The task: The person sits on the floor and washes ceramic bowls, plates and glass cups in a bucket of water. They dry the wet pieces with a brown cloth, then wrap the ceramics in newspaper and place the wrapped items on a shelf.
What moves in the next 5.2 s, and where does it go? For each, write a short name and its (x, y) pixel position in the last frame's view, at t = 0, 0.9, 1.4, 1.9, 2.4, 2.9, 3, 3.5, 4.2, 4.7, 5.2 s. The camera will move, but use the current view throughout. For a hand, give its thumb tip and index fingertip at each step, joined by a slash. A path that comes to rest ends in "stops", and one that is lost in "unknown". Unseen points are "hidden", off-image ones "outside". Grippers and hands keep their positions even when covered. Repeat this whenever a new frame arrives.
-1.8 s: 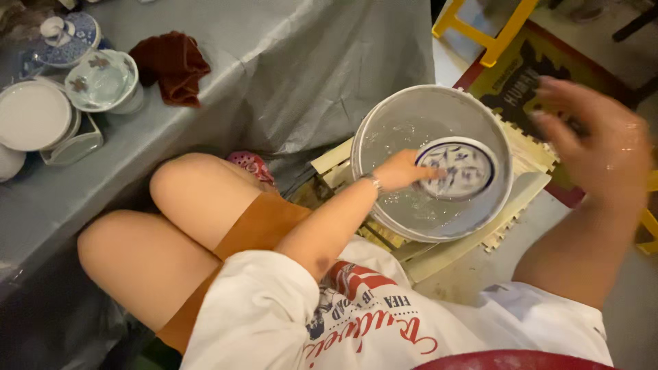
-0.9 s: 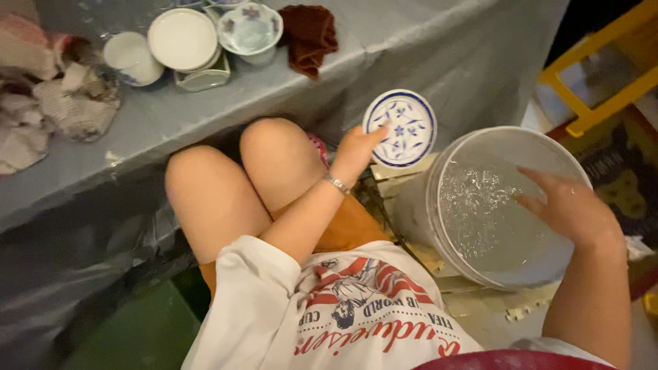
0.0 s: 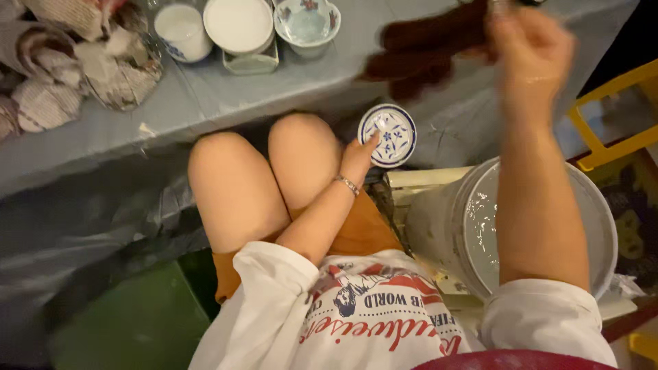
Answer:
blue and white floral plate: (388, 136) (391, 162) (395, 138) (419, 114) (417, 122) hidden hidden hidden hidden (372, 159) (369, 156)
brown cloth: (427, 49) (392, 169) (397, 147) (429, 122) (425, 132) (404, 151) (400, 157) (378, 146) (385, 157) (384, 158) (356, 160)
left hand: (379, 128)/(384, 129) (387, 140)/(405, 144) (359, 125)/(378, 133) (402, 165)/(399, 158) (393, 158)/(387, 150) (373, 141)/(362, 119) (382, 140)/(364, 114) (365, 132)/(364, 122) (364, 127)/(365, 144) (355, 128)/(388, 129) (351, 132)/(360, 111)
right hand: (503, 20)/(503, 48) (391, 141)/(407, 111) (418, 127)/(413, 131) (453, 119)/(446, 111) (444, 120)/(443, 115) (427, 130)/(417, 131) (422, 131)/(416, 135) (387, 140)/(408, 108) (406, 157)/(405, 137) (403, 151)/(407, 117) (353, 169)/(367, 135)

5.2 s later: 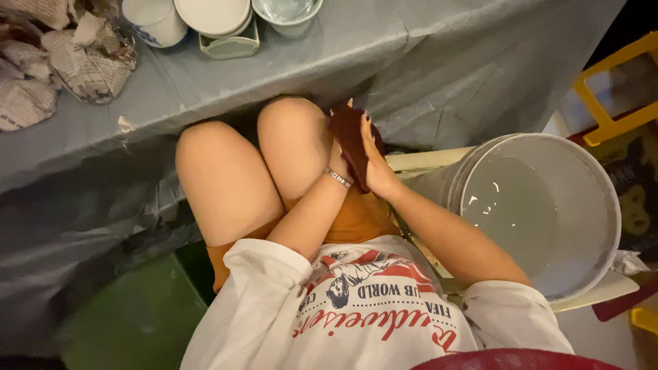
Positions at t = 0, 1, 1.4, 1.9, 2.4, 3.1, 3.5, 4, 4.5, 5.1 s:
blue and white floral plate: (369, 138) (363, 133) (379, 140) (374, 125) (320, 111) (384, 59) outside outside stops
brown cloth: (352, 144) (378, 117) (393, 114) (439, 97) (415, 61) outside outside outside outside (408, 0)
left hand: (348, 113)/(357, 91) (368, 121)/(370, 115) (366, 120)/(371, 131) (352, 115)/(358, 121) (286, 103)/(300, 102) (306, 103)/(324, 117) (312, 115)/(316, 115) (297, 127)/(305, 128) (290, 120)/(300, 120) (288, 125)/(297, 127)
right hand: (351, 153)/(365, 116) (390, 135)/(403, 106) (410, 115)/(412, 108) (467, 77)/(460, 64) unknown

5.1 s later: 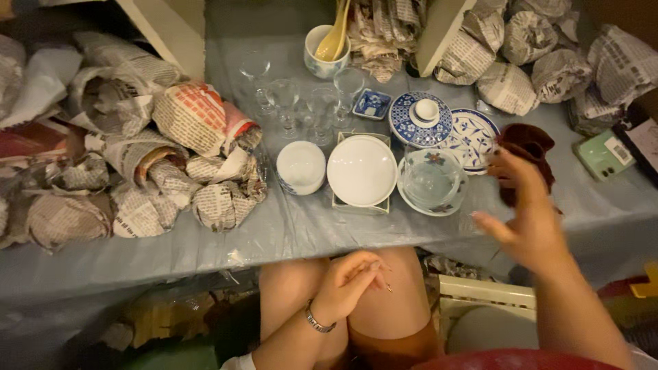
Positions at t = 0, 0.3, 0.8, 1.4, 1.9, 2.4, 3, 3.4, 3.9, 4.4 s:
newspaper wrapping sheet: (221, 166) (221, 166) (221, 166) (207, 152) (239, 139) (214, 195) outside (441, 369) (436, 353) (422, 349)
left hand: (375, 266)/(383, 269) (375, 267)/(382, 267) (377, 247)/(385, 245) (250, 161)/(245, 147) (254, 147)/(230, 131) (220, 213)/(186, 182) outside/(407, 338) outside/(415, 322) outside/(423, 357) (415, 369)/(397, 326)
right hand: (468, 214)/(499, 154) (436, 221)/(476, 156) (428, 204)/(475, 148) (433, 193)/(483, 153) (464, 204)/(519, 179) (446, 270)/(442, 244) (436, 364)/(437, 325) outside/(437, 312) (440, 320)/(439, 305) (428, 332)/(430, 320)

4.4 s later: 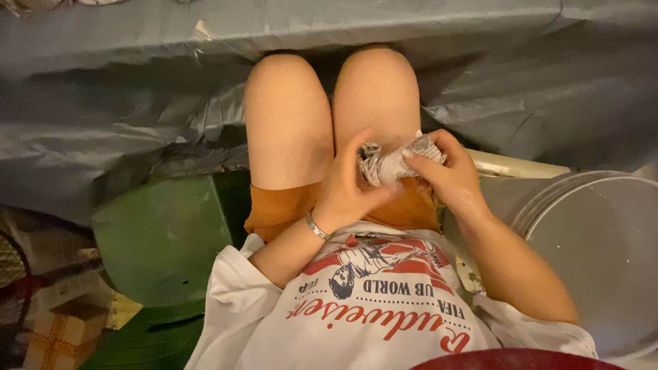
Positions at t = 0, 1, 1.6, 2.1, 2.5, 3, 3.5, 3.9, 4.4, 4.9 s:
newspaper wrapping sheet: (399, 162) (396, 157) (361, 164) (359, 165) (394, 195) (391, 199) (394, 193) (387, 179) (355, 186) (332, 134)
left hand: (389, 180)/(374, 136) (352, 143)/(364, 142) (332, 150)/(337, 150) (306, 145)/(310, 158) (382, 217)/(380, 183) (390, 220)/(376, 198) (377, 206)/(376, 190) (330, 152)/(339, 143) (294, 166)/(299, 150) (243, 146)/(246, 132)
right hand: (410, 156)/(416, 149) (429, 157)/(426, 127) (394, 155)/(375, 136) (401, 167)/(397, 147) (395, 187)/(404, 164) (392, 196)/(387, 167) (397, 188)/(403, 160) (389, 167)/(377, 139) (367, 174)/(347, 159) (443, 113)/(452, 93)

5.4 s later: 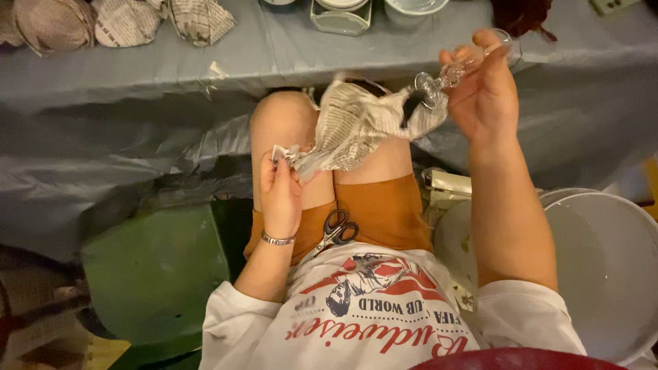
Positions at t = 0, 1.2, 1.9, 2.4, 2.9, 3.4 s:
newspaper wrapping sheet: (355, 125) (374, 180) (353, 217) (214, 173) (309, 171) (342, 158)
small clear stemmed glass: (461, 68) hidden hidden hidden (476, 3) (476, 3)
small torn newspaper scrap: hidden hidden hidden (506, 146) (461, 88) outside
left hand: (282, 162)/(287, 152) (361, 215)/(349, 165) (310, 197)/(316, 180) (194, 181)/(203, 170) (272, 167)/(277, 154) (310, 146)/(317, 137)
right hand: (507, 47)/(481, 38) (387, 200)/(388, 165) (387, 208)/(393, 160) (500, 145)/(508, 139) (471, 124)/(484, 103) outside

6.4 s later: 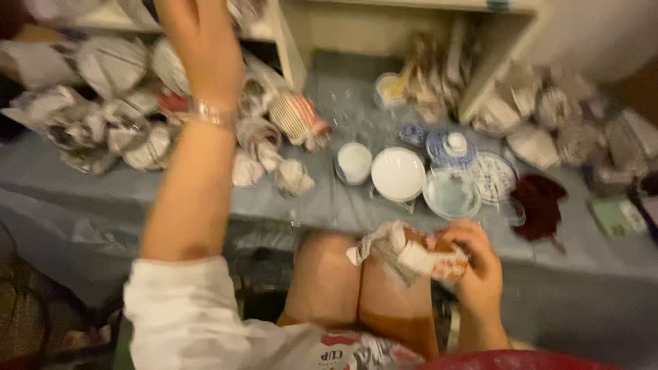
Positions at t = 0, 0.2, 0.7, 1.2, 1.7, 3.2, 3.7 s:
newspaper wrapping sheet: (411, 255) (420, 294) (413, 324) (408, 318) (409, 327) (413, 297) (412, 301)
left hand: outside (391, 308)/(375, 266) (381, 332)/(381, 295) (366, 338)/(385, 319) (367, 340)/(393, 334) (397, 325)/(402, 292) (390, 313)/(401, 293)
right hand: (443, 257)/(446, 242) (459, 282)/(471, 267) (433, 280)/(440, 266) (425, 336)/(419, 329) outside/(411, 341) (415, 293)/(449, 293) (406, 352)/(421, 323)

